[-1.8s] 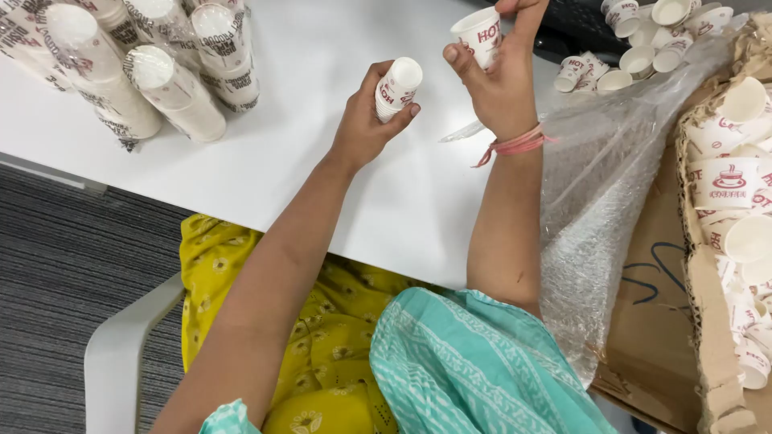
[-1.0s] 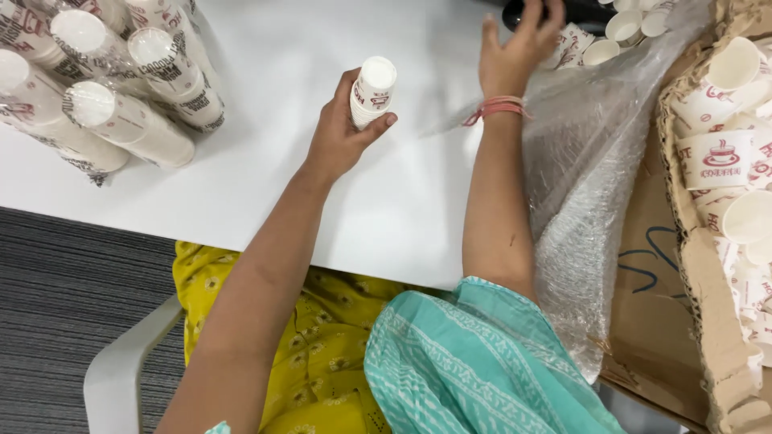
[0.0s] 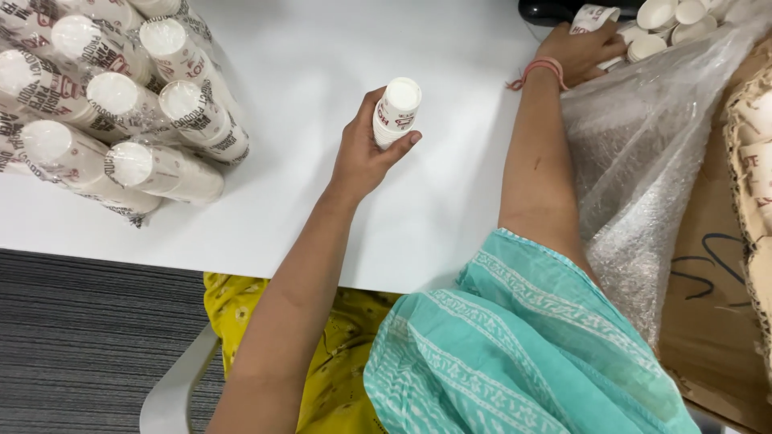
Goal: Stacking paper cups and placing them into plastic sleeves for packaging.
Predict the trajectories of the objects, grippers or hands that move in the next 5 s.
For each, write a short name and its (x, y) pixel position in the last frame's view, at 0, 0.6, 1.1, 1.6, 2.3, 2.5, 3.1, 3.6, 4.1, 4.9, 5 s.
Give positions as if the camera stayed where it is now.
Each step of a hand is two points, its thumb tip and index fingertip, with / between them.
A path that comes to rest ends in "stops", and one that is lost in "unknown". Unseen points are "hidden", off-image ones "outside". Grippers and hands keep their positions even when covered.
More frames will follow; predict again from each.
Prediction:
stack of white paper cups: (394, 117) (434, 142) (447, 174) (447, 174) (447, 174) (447, 174) (447, 174) (447, 174) (437, 161) (432, 147) (430, 137)
white paper cup with red print: (399, 101) (450, 133) (460, 168) (460, 168) (460, 168) (460, 168) hidden hidden hidden hidden hidden
white paper cup with red print: (594, 20) (472, 92) (542, 73) (523, 107) (474, 173) (545, 133) (469, 164) (469, 164) hidden hidden hidden
white paper cup with red print: hidden hidden hidden hidden (422, 164) (378, 118) (356, 113) (476, 117) (426, 126) hidden hidden
white paper cup with red print: hidden (586, 174) (524, 210) (524, 210) (524, 210) (524, 210) (524, 210) (524, 210) (524, 210) (478, 129) (469, 120)
white paper cup with red print: hidden (500, 145) (583, 72) stops
left hand: (420, 134)/(399, 93) (429, 141)/(407, 105) (437, 181)/(391, 87) (439, 192)/(386, 98) (424, 182)/(414, 185) (369, 148)/(362, 157) (350, 141)/(354, 139) (419, 173)/(403, 116) (434, 169)/(404, 101) (428, 152)/(403, 101) (425, 153)/(415, 113)
right hand: (571, 34)/(613, 23) (476, 82)/(471, 98) (555, 82)/(537, 72) (476, 111)/(558, 50) (453, 202)/(449, 157) (502, 155)/(541, 100) (428, 175)/(419, 93) (478, 135)/(479, 119) (458, 144)/(453, 102) (437, 114)/(411, 105) (433, 144)/(406, 142)

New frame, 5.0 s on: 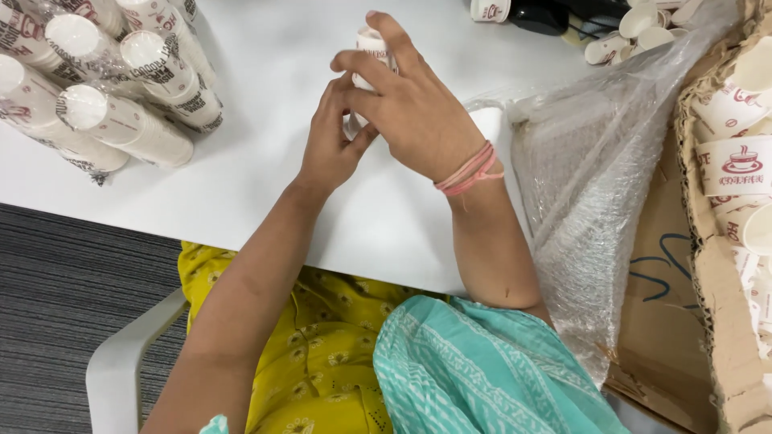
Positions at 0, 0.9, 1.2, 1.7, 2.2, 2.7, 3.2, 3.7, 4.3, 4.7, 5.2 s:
stack of white paper cups: (364, 89) (384, 101) (382, 103) (370, 140) (370, 140) (370, 140) (370, 140) (400, 124) (378, 104) (380, 101) (384, 108)
white paper cup with red print: (372, 48) (391, 86) (390, 83) (386, 83) hidden hidden hidden hidden hidden hidden hidden
white paper cup with red print: (489, 10) (482, 4) outside (412, 11) (357, 108) (360, 98) (381, 90) hidden hidden hidden hidden
white paper cup with red print: hidden hidden hidden hidden hidden (324, 108) (306, 69) (382, 79) (369, 87) (374, 84) (385, 89)
left hand: (382, 123)/(371, 81) (397, 135)/(379, 75) (398, 140)/(373, 68) (380, 133)/(334, 58) (331, 135)/(321, 57) (318, 121)/(321, 76) (314, 92)/(301, 59) (401, 98)/(382, 61) (391, 116)/(372, 83) (396, 117)/(376, 82) (400, 132)/(384, 86)
right hand: (378, 105)/(351, 101) (471, 39)/(474, 13) outside (393, 60)/(395, 3) (359, 139)/(335, 89) (355, 131)/(346, 75) (390, 116)/(353, 58) (399, 116)/(405, 30) (641, 76)/outside (706, 156)/(743, 114) (443, 111)/(488, 55)

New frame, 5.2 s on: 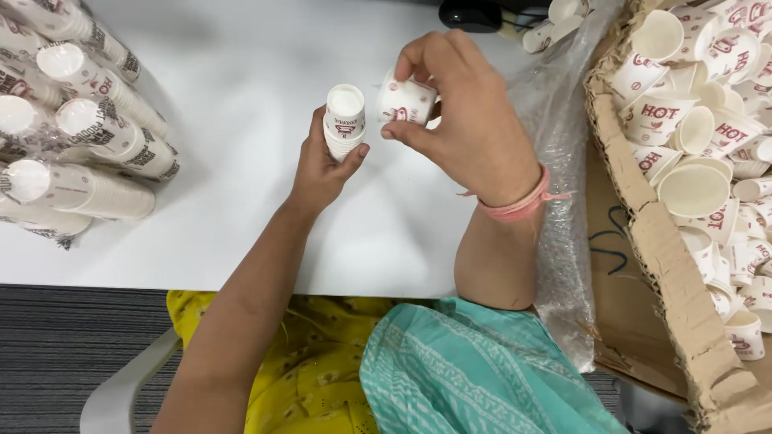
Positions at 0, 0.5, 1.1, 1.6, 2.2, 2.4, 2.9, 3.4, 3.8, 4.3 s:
stack of white paper cups: (344, 127) (351, 127) (354, 131) (359, 135) (363, 137) (361, 137) (362, 141) (351, 152) (351, 152) (428, 130)
white paper cup with red print: (407, 100) (351, 110) (350, 113) (358, 118) (362, 121) (363, 121) (365, 122) (352, 131) hidden hidden
white paper cup with red print: hidden hidden hidden hidden (678, 107) outside (403, 76) (325, 81) (369, 104) (325, 96)
left hand: (366, 146)/(344, 106) (374, 151)/(359, 120) (377, 158)/(362, 124) (382, 164)/(367, 128) (385, 166)/(372, 133) (383, 165)/(370, 134) (381, 177)/(354, 101) (315, 97)/(305, 47) (371, 126)/(361, 84) (334, 106)/(320, 73)
right hand: (387, 124)/(414, 68) (381, 147)/(379, 44) (585, 79)/(622, 54) (571, 75)/(636, 52) (647, 116)/(677, 112) (686, 143)/(747, 118) (410, 115)/(422, 74) (372, 144)/(371, 128) (420, 131)/(440, 104) (425, 145)/(459, 112)

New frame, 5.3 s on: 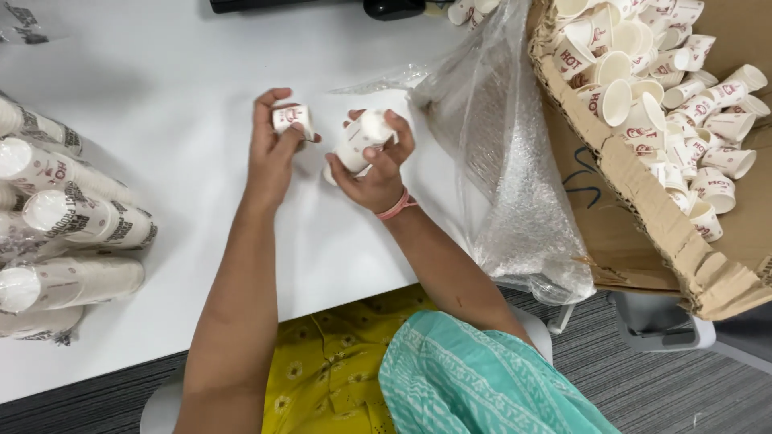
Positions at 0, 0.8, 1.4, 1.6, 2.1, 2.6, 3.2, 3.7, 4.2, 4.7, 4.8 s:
stack of white paper cups: (359, 145) (336, 145) (341, 117) (348, 117) (363, 132) (368, 133) (369, 137) stops
white paper cup with red print: (291, 122) (345, 117) (341, 97) (350, 100) (366, 112) (371, 115) (373, 122) (375, 123) (378, 128) hidden hidden
white paper cup with red print: hidden hidden hidden hidden hidden (699, 155) (458, 148) (462, 162) (451, 121) (378, 127) (378, 123)
white paper cup with red print: hidden hidden hidden hidden hidden hidden (465, 158) (393, 163) stops
left hand: (296, 128)/(287, 93) (361, 126)/(342, 101) (365, 123)/(351, 94) (376, 130)/(363, 99) (389, 151)/(389, 128) (390, 157)/(393, 135) (386, 164)/(390, 144) stops
right hand: (329, 152)/(365, 148) (313, 155)/(369, 94) (488, 182)/(503, 146) (648, 117)/(665, 83) (630, 107)/(636, 110) (628, 163)/(740, 143) (440, 189)/(451, 162) (448, 181)/(452, 153) (430, 143)/(457, 96) (396, 214)/(409, 164) (407, 244)/(404, 207)

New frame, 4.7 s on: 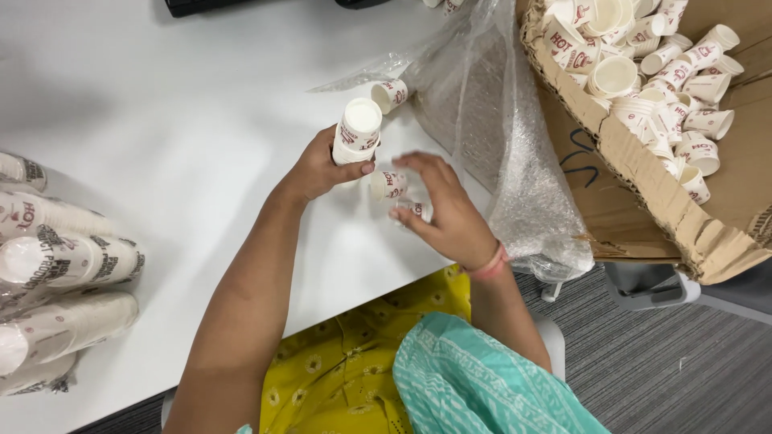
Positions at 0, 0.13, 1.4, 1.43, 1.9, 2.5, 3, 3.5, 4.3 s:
stack of white paper cups: (355, 139) (355, 136) (351, 131) (350, 129) (294, 83) (235, 67) (248, 59) (248, 61) (250, 70)
white paper cup with red print: (410, 213) (410, 222) (356, 111) (355, 109) (288, 56) (222, 34) (243, 27) (242, 32) (239, 34)
white paper cup with red print: (387, 184) (387, 184) (387, 184) (389, 188) (385, 195) (385, 184) (386, 180) (402, 163) (383, 138)
left hand: (374, 170)/(372, 142) (374, 168)/(371, 144) (370, 176)/(365, 142) (371, 175)/(365, 142) (327, 128)/(298, 78) (271, 90)/(172, 64) (266, 90)/(218, 46) (271, 93)/(217, 46) (280, 123)/(234, 78)
right hand: (390, 214)/(398, 162) (403, 242)/(395, 204) (374, 194)/(387, 142) (375, 198)/(384, 149) (380, 202)/(377, 166) (382, 191)/(394, 158) (382, 191)/(388, 158) (390, 175)/(406, 147) (407, 172)/(436, 130)

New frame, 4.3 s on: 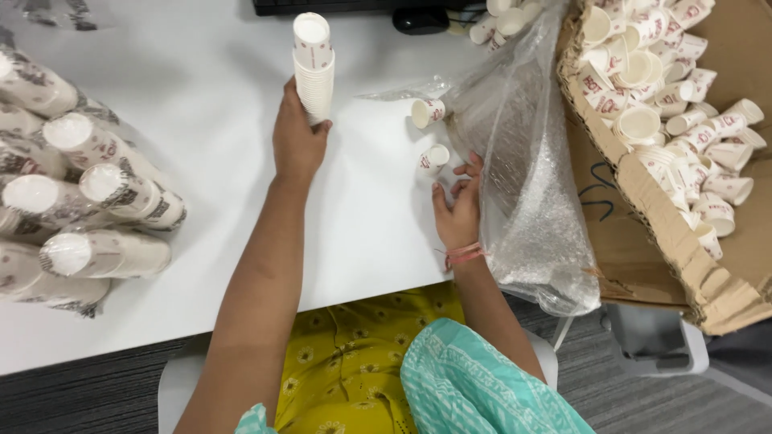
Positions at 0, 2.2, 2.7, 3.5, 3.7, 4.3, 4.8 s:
stack of white paper cups: (314, 71) (308, 98) (289, 112) (284, 136) (280, 140) (273, 142) (270, 129)
white paper cup with red print: (312, 39) (306, 84) (286, 89) (279, 117) (276, 121) (261, 129) (253, 102)
clear plastic sleeve with black print: hidden hidden (149, 38) (205, 33) (231, 35) (233, 72) (175, 88)
left hand: (329, 123)/(299, 76) (106, 11)/(99, 12) (181, 81)/(170, 57) (253, 103)/(257, 62) (243, 101)/(245, 44) (250, 103)/(207, 61) (262, 108)/(226, 91)
right hand: (435, 189)/(470, 154) (288, 130)/(299, 105) (277, 164)/(276, 127) (275, 187)/(264, 146) (276, 187)/(271, 151) (274, 185)/(268, 139) (274, 183)/(269, 137)

